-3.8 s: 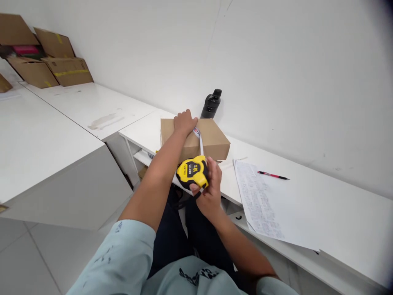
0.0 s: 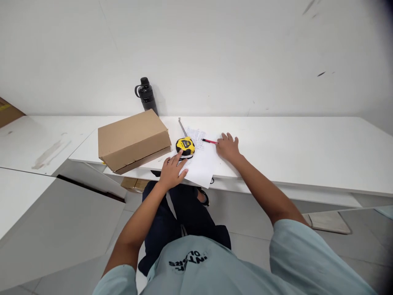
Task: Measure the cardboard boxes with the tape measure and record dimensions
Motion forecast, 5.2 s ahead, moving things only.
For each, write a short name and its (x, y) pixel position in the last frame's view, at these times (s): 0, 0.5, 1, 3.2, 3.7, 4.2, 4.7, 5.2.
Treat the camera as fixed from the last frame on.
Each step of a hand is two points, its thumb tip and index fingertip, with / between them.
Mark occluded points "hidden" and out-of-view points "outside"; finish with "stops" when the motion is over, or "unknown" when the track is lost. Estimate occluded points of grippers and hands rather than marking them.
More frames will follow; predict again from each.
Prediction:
brown cardboard box: (134, 140) (134, 140) (134, 140) (159, 152) (154, 151) (154, 149) stops
yellow and black tape measure: (185, 147) (185, 147) (185, 147) (204, 194) (217, 169) (204, 157) (211, 151) (206, 141)
red and black pen: (212, 142) (193, 147) (196, 153) (216, 145) stops
sheet of paper with handwriting: (196, 160) (196, 154) (194, 151) (188, 165) stops
left hand: (186, 169)/(186, 159) (203, 167)/(196, 157) (200, 164)/(195, 156) (129, 149)/(105, 141) (107, 139)/(113, 132) (154, 179)/(145, 163) (156, 172)/(149, 159) (153, 171)/(147, 163)
right hand: (217, 142)/(215, 139) (208, 131)/(206, 136) (198, 143)/(197, 143) (224, 195)/(211, 175) (239, 165)/(221, 152) (219, 153)/(208, 142) (229, 143)/(212, 140) (223, 133)/(208, 130)

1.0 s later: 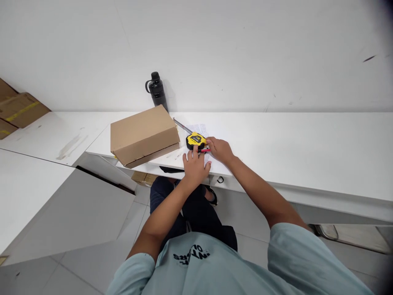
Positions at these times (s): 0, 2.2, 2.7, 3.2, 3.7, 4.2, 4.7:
brown cardboard box: (144, 135) (167, 148) (162, 146) (161, 144) (164, 141) (162, 142) (159, 142)
yellow and black tape measure: (196, 142) (210, 192) (226, 168) (212, 154) (220, 148) (216, 138) (212, 136)
red and black pen: (205, 150) (227, 141) stops
sheet of paper with handwriting: (203, 148) (195, 162) stops
left hand: (208, 162)/(203, 153) (137, 143)/(116, 135) (116, 134)/(122, 127) (161, 175)/(152, 158) (163, 168)/(156, 154) (159, 167)/(154, 159) (158, 165)/(154, 159)
right hand: (207, 140)/(206, 140) (231, 196)/(218, 174) (251, 166)/(231, 150) (229, 151)/(218, 139) (241, 141)/(222, 137) (235, 129)/(218, 126) (229, 127)/(209, 126)

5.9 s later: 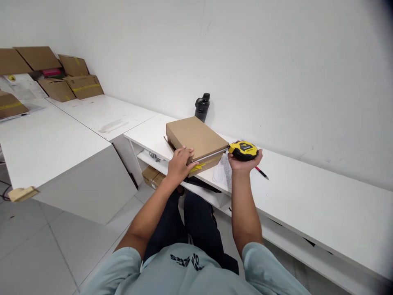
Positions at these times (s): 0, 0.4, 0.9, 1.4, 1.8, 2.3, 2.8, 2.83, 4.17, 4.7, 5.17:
brown cardboard box: (195, 143) (192, 142) (189, 138) (188, 137) (192, 135) stops
yellow and black tape measure: (243, 151) (235, 146) (232, 138) (233, 138) (279, 195) (298, 203) (307, 217) (312, 219) (226, 224) (215, 210) (185, 205)
left hand: (195, 162)/(193, 155) (199, 162)/(195, 156) (199, 155)/(197, 154) (198, 155)/(195, 152) (207, 187)/(204, 160) (155, 204)/(164, 172) (155, 171)/(183, 161) (153, 173)/(180, 161) (187, 170)/(221, 189) (195, 179)/(222, 193) (172, 186)/(186, 192)
right hand: (262, 149)/(245, 142) (249, 142)/(235, 139) (243, 131)/(229, 129) (248, 132)/(238, 129) (315, 202)/(290, 184) (342, 213)/(314, 192) (341, 224)/(320, 208) (340, 223)/(319, 207) (251, 224)/(226, 201) (234, 203)/(217, 195) (213, 193)/(199, 188)

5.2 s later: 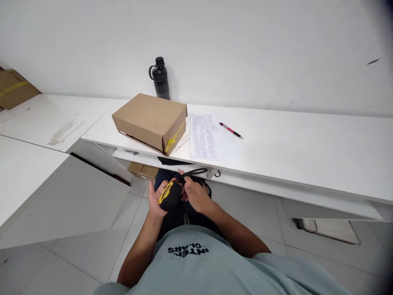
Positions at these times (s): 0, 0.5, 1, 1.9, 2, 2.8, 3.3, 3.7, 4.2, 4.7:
yellow and black tape measure: (170, 195) (148, 231) (148, 224) (149, 223) (149, 223) (150, 223) (151, 221) stops
red and black pen: (231, 130) (231, 126) (226, 123) (228, 121) (229, 122) (229, 123) (230, 122) (232, 122) stops
left hand: (152, 181)/(166, 183) (135, 221)/(147, 212) (144, 215)/(152, 205) (143, 214)/(151, 207) (143, 214)/(151, 207) (149, 219)/(152, 207) (150, 219)/(152, 207) (150, 218)/(152, 208) (149, 218)/(152, 206) (151, 215)/(156, 203)
right hand: (189, 177)/(178, 174) (224, 122)/(238, 127) (217, 114)/(215, 126) (218, 122)/(223, 128) (218, 122)/(223, 128) (220, 122)/(225, 128) stops

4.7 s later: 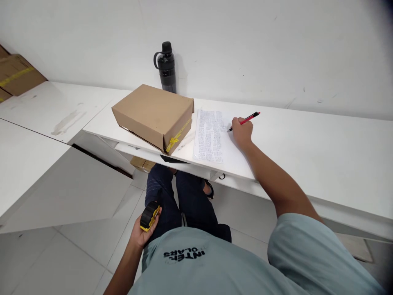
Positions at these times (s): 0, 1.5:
yellow and black tape measure: (150, 216) (182, 200)
red and black pen: (244, 120) (217, 135)
left hand: (149, 213)/(155, 201) (175, 220)/(173, 207)
right hand: (233, 121)/(238, 128) (185, 195)/(183, 197)

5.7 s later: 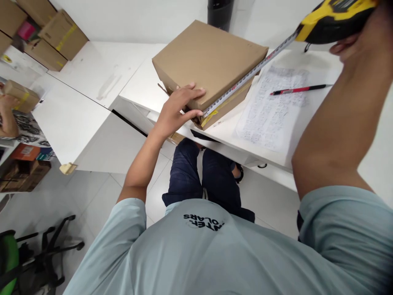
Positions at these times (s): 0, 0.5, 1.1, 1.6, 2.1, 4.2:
brown cardboard box: (209, 72) (207, 71) (201, 71) (197, 72) (176, 80) (194, 75)
yellow and black tape measure: hidden hidden (286, 49) outside outside hidden
left hand: (203, 115)/(204, 93) (205, 114)/(203, 92) (204, 115)/(205, 92) (191, 111)/(192, 95) (152, 100)/(156, 92) (182, 108)/(179, 96)

